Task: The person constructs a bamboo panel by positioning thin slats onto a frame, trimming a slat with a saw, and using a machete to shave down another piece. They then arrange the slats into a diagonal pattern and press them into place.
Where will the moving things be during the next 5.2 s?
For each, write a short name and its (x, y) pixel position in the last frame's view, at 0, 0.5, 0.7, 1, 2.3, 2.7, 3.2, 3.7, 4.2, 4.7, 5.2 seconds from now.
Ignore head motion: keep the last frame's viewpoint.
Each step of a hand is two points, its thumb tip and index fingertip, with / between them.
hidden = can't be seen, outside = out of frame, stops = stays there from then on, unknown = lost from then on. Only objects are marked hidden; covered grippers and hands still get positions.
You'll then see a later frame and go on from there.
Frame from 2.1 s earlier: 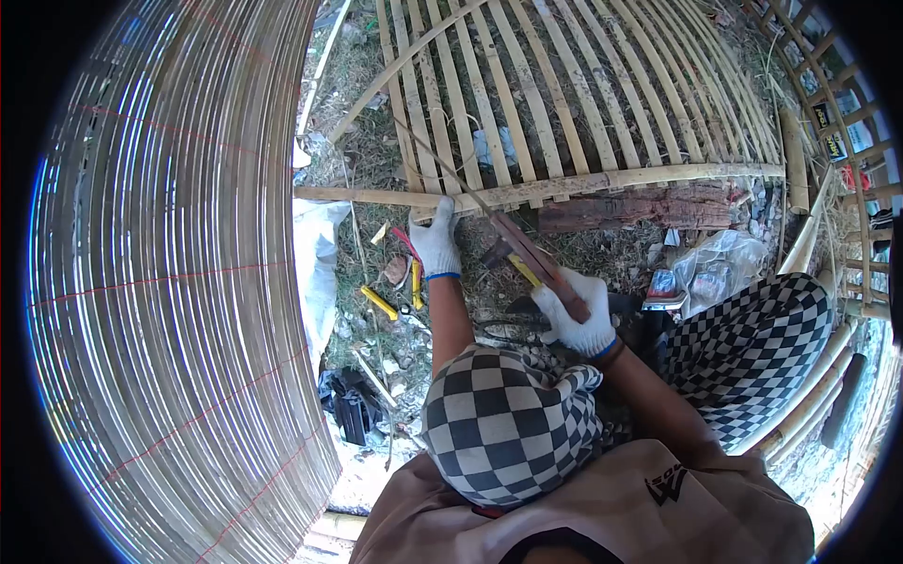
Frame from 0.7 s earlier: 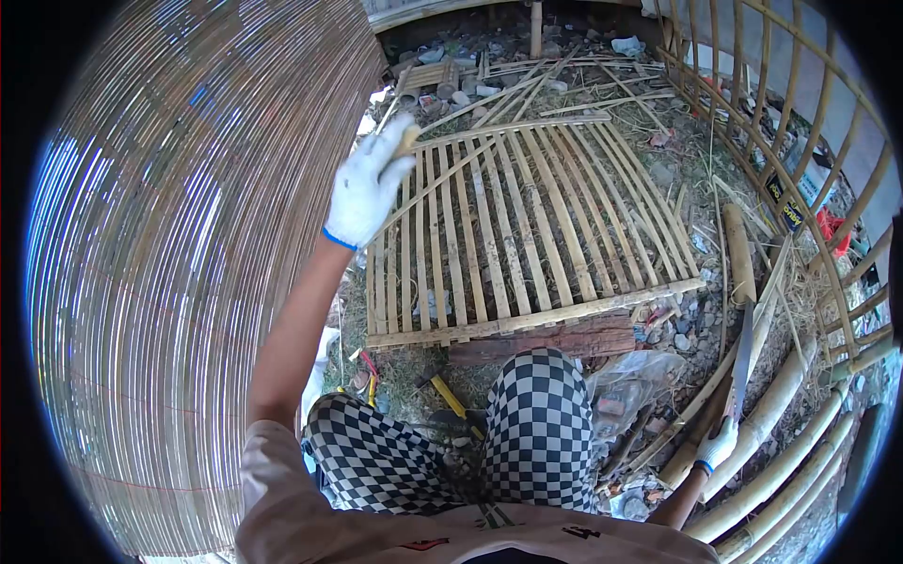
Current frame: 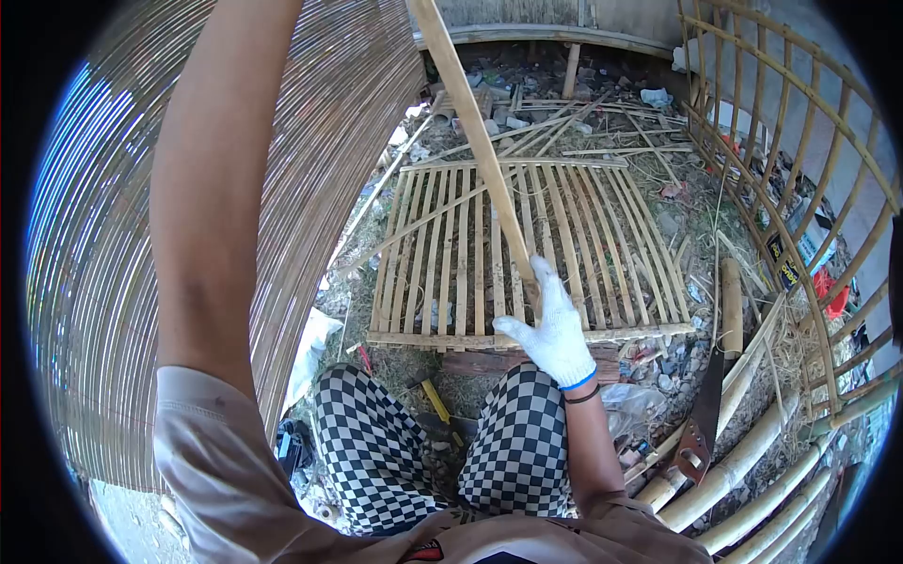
thin bamboo slat: (507, 128) (543, 110) (532, 116) (584, 197) (586, 226) (579, 225) stops
thin bamboo slat: (420, 221) (420, 221) (420, 221) (420, 221) (452, 219) (458, 220) stops

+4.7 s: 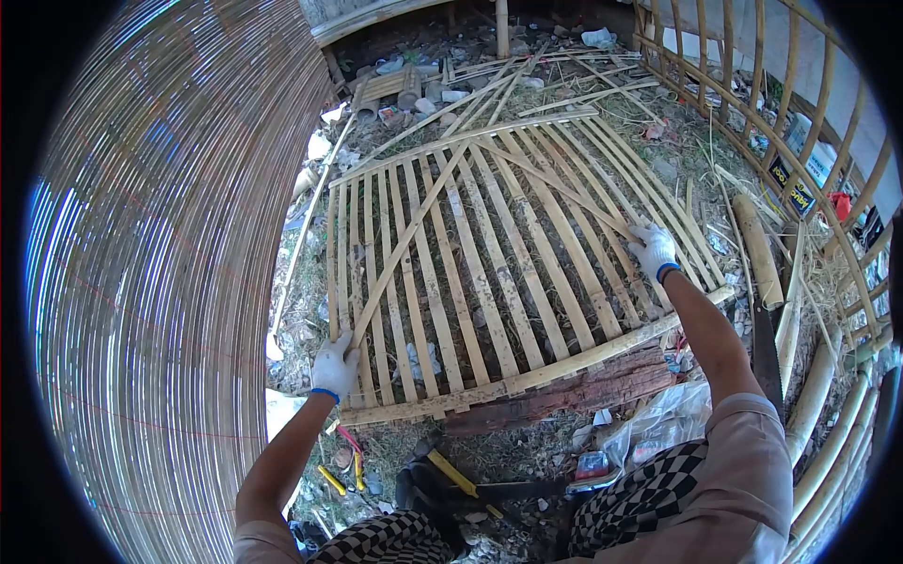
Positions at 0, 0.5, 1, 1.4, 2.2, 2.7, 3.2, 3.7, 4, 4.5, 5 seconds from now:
thin bamboo slat: (566, 190) (563, 189) (559, 188) (563, 190) (592, 207) stops
thin bamboo slat: (406, 237) (407, 236) (405, 244) (412, 246) (402, 261) stops
slatted bamboo panel: (499, 254) (499, 254) (499, 254) (499, 254) (499, 254) (502, 267) (500, 262) (494, 266) (495, 265) (481, 280) (484, 284)
left hand: (354, 354)/(348, 333) (355, 352)/(348, 330) (356, 350)/(350, 330) (356, 336)/(348, 324) (332, 345)/(326, 340) (337, 362)/(332, 348) (335, 358)/(313, 340) (336, 364)/(345, 374) (335, 361)/(343, 366) (291, 356)/(296, 374) (315, 375)/(297, 366)
right hand: (634, 245)/(633, 228) (633, 242)/(628, 224) (633, 240)/(627, 224) (630, 233)/(634, 215) (693, 259)/(703, 253) (683, 280)/(686, 274) (678, 285)/(682, 280) (696, 274)/(715, 265) (699, 286)/(714, 270) (698, 344)/(718, 329) (690, 331)/(715, 311)

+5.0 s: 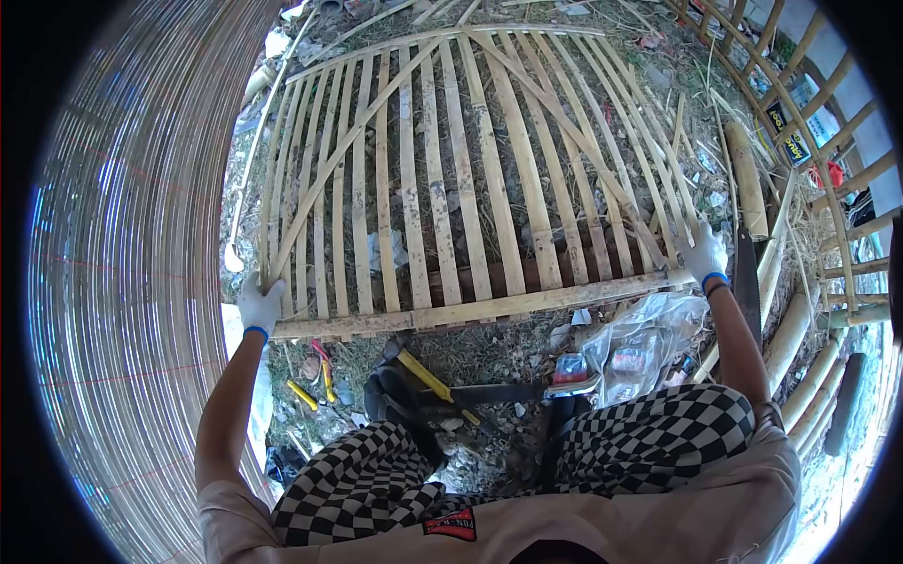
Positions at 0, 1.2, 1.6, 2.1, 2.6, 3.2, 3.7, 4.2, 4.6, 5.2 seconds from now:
thin bamboo slat: (576, 135) (547, 119) stops
left hand: (277, 281)/(258, 274) (297, 273)/(290, 248) (292, 276)/(286, 251) (284, 270)/(281, 245) (285, 271)/(282, 246) (280, 264)/(278, 239) (283, 262)/(278, 237) (286, 263)/(279, 239) (287, 261)/(281, 240) (292, 250)/(285, 243)
right hand: (677, 240)/(705, 226) (619, 212)/(624, 192) (614, 217)/(619, 198) (611, 214)/(615, 195) (611, 214)/(615, 195) (610, 209)/(613, 189) (610, 208)/(613, 189) (611, 208)/(614, 187) (608, 207)/(611, 188) (604, 201)/(608, 186)

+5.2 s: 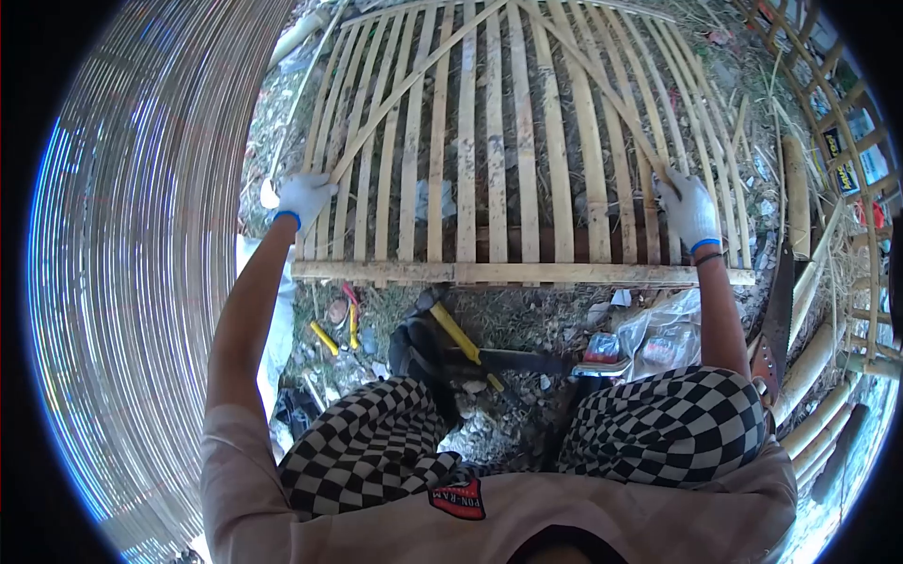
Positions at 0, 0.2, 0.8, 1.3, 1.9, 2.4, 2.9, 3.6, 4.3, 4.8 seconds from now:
thin bamboo slat: (607, 90) (612, 98) (636, 130) (635, 128) (626, 116) (619, 110) (623, 112) (632, 126) (624, 114) (621, 111)
thin bamboo slat: (399, 90) (390, 102) (398, 95) (400, 93) (397, 96) (394, 105) (402, 116) (412, 106) (398, 124) (400, 123)
left hand: (336, 188)/(329, 181) (329, 177)/(325, 172) (328, 192)/(322, 178) (329, 195)/(323, 177) (328, 196)/(323, 176) (339, 196)/(329, 191) (357, 214)/(349, 194) (355, 210)/(347, 189) (359, 208)/(351, 197) (365, 208)/(353, 198)
right hand: (663, 184)/(669, 170) (680, 170)/(683, 162) (693, 194)/(694, 184) (682, 212)/(686, 196) stops

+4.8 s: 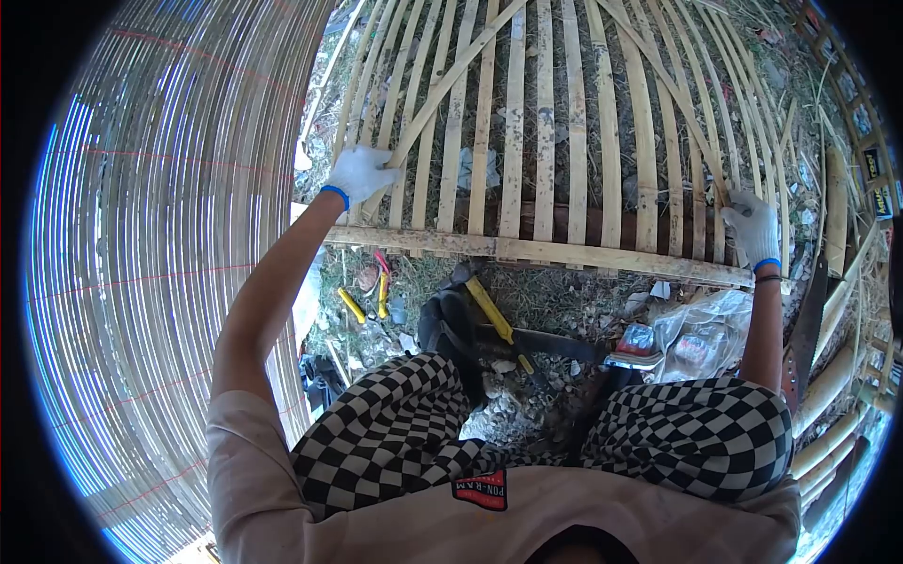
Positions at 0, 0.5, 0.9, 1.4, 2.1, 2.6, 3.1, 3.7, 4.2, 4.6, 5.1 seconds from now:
thin bamboo slat: (676, 96) (674, 89) (672, 85) (671, 79) (648, 57) (617, 23) (617, 23) (617, 20) (634, 31) outside outside
thin bamboo slat: (442, 87) (459, 67) (462, 61) (468, 53) (464, 30) outside stops
left hand: (400, 175)/(387, 163) (402, 167)/(389, 166) (403, 163)/(389, 171) (413, 148)/(392, 147) outside outside outside outside outside stops
right hand: (726, 212)/(732, 195) (727, 213)/(734, 196) (727, 213)/(734, 194) (725, 200)/(734, 188) outside outside outside outside outside outside outside

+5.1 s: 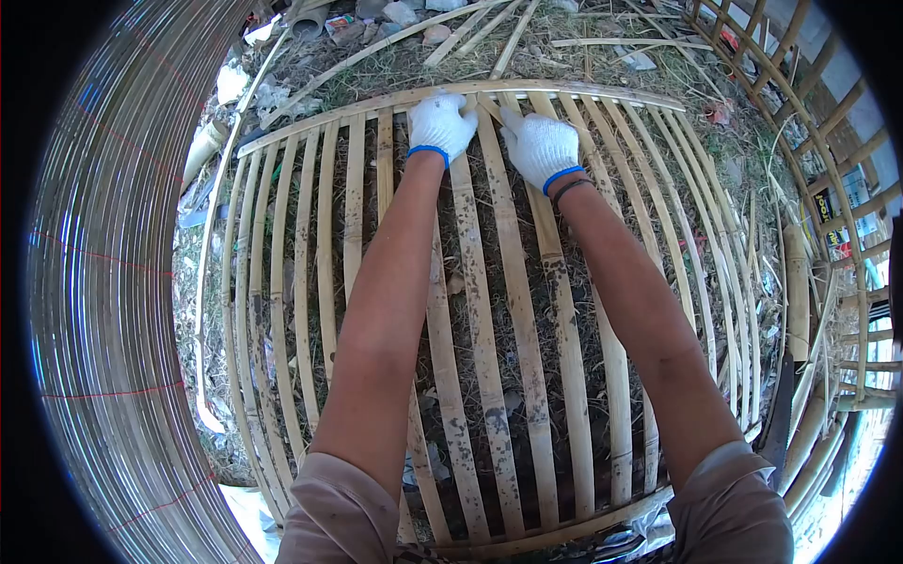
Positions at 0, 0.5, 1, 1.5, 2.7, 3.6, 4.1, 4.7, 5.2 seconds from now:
thin bamboo slat: (497, 113) (495, 112) (520, 52) hidden hidden outside outside outside outside
thin bamboo slat: (470, 106) (470, 105) (381, 298) (381, 310) stops
slatted bamboo panel: (491, 286) (491, 286) (491, 286) (491, 286) (565, 359) (685, 440) stops
machete with dark blade: (557, 556) (557, 556) (557, 556) (557, 556) (557, 556) (555, 558) (735, 502) (745, 439) (729, 447)
right hand: (505, 131)/(504, 114) (506, 129)/(507, 118) (538, 80)/(543, 74) unknown

